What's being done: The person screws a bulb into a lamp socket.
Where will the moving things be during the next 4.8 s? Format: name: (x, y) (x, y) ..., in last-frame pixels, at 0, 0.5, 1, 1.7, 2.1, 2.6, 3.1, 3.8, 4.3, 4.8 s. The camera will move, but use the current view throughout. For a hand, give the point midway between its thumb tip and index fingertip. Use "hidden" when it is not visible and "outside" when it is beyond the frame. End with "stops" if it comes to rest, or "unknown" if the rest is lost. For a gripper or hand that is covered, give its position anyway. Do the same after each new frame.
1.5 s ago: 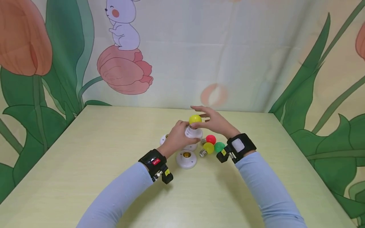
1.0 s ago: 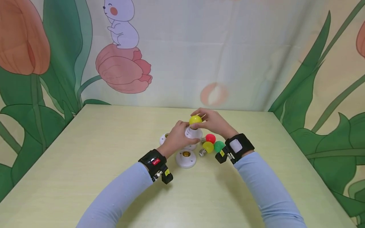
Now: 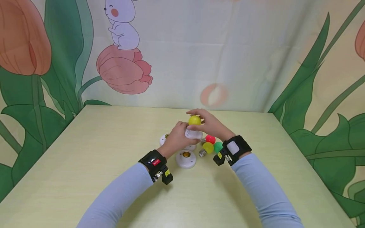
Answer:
right hand: (183, 120) (184, 120) (182, 117) (185, 120) (185, 121) (185, 122) (186, 121) (185, 121) (185, 122) (207, 118)

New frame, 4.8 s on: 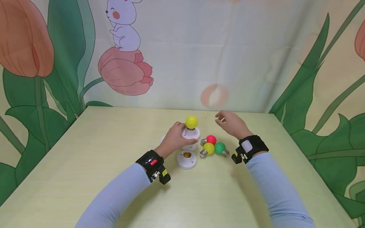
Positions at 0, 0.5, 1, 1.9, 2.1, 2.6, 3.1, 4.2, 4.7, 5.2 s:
yellow light bulb: (192, 123) (181, 115) (147, 121) stops
white lamp socket: (191, 134) (181, 126) (149, 130) stops
yellow light bulb: (208, 149) (208, 149) (208, 149) (208, 149) (208, 149) (208, 149) (208, 149) (208, 149) (207, 149) (207, 133)
white lamp socket: (163, 139) (163, 139) (163, 139) (163, 139) (163, 139) (163, 139) (177, 138) (190, 130) (191, 128) (186, 129)
left hand: (188, 131) (179, 124) (150, 128) (163, 117) (166, 135) (171, 130) (171, 140) (188, 134) stops
right hand: (208, 119) (212, 131) (210, 132) (209, 132) (208, 132) (208, 132) (206, 133) (205, 134) (201, 147) (198, 133)

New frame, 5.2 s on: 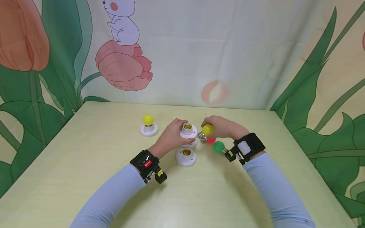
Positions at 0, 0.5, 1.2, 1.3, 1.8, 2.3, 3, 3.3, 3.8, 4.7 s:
yellow light bulb: (208, 130) (194, 116) (190, 121) (189, 121) (191, 123) stops
right hand: (198, 130) (187, 117) (183, 119) (183, 120) (186, 122) (187, 123) (186, 123) stops

